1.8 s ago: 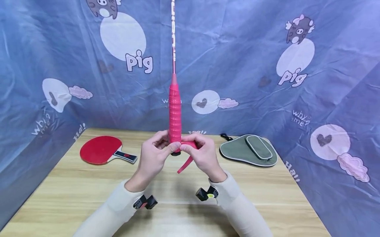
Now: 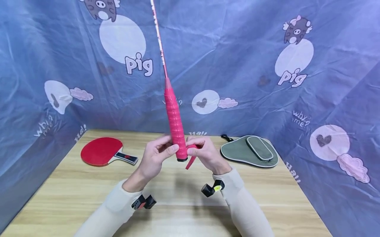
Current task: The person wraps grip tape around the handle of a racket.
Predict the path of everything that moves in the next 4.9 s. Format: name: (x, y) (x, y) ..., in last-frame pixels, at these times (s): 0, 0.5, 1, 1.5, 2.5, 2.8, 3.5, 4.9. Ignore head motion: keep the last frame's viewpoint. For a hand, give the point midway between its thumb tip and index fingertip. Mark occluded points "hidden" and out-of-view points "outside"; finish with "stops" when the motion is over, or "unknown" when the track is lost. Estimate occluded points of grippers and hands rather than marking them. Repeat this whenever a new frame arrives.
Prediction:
left hand: (183, 142) (184, 141) (179, 139) (182, 138) (177, 136) (179, 136) (181, 139) (180, 136)

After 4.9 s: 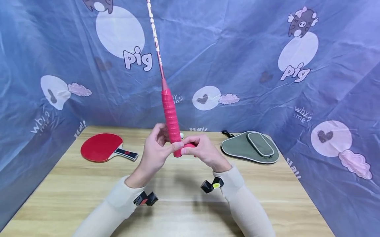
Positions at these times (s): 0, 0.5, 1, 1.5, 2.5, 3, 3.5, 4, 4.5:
pink badminton racket: (164, 80) (174, 82) (174, 79) (170, 80) (168, 75) (167, 78) (159, 79) (168, 76) (160, 79)
left hand: (181, 136) (184, 138) (183, 132) (185, 136) (178, 129) (181, 132) (183, 133) (182, 131) (180, 128)
right hand: (181, 151) (184, 153) (184, 151) (183, 152) (184, 144) (182, 146) (184, 149) (184, 146) (185, 143)

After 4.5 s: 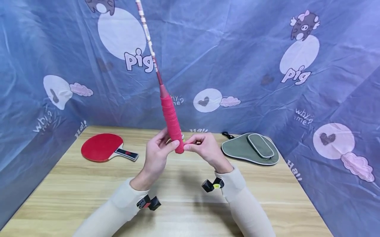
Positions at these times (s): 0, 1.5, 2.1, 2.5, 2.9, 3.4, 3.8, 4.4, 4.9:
pink badminton racket: (161, 84) (158, 84) (165, 85) (164, 86) (166, 87) (165, 88) (185, 77) (215, 86) (220, 108)
pink-red grip tape: (173, 125) (170, 126) (171, 127) (168, 128) (168, 128) (165, 133) (165, 139) (166, 139) (158, 147)
left hand: (181, 133) (177, 130) (179, 131) (178, 132) (174, 129) (171, 129) (173, 133) (168, 143) (158, 152)
right hand: (186, 148) (186, 153) (176, 155) (172, 157) (171, 159) (166, 163) (163, 165) (236, 111) (316, 101)

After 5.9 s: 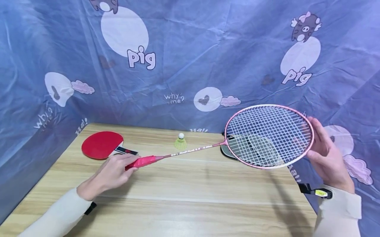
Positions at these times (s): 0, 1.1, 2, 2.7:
pink badminton racket: (209, 147) (187, 171) (186, 189) (185, 187)
pink-red grip tape: (141, 162) (123, 175) (121, 186) (121, 182)
left hand: (140, 165) (122, 180) (120, 191) (121, 187)
right hand: (315, 136) (265, 177) (261, 204) (259, 203)

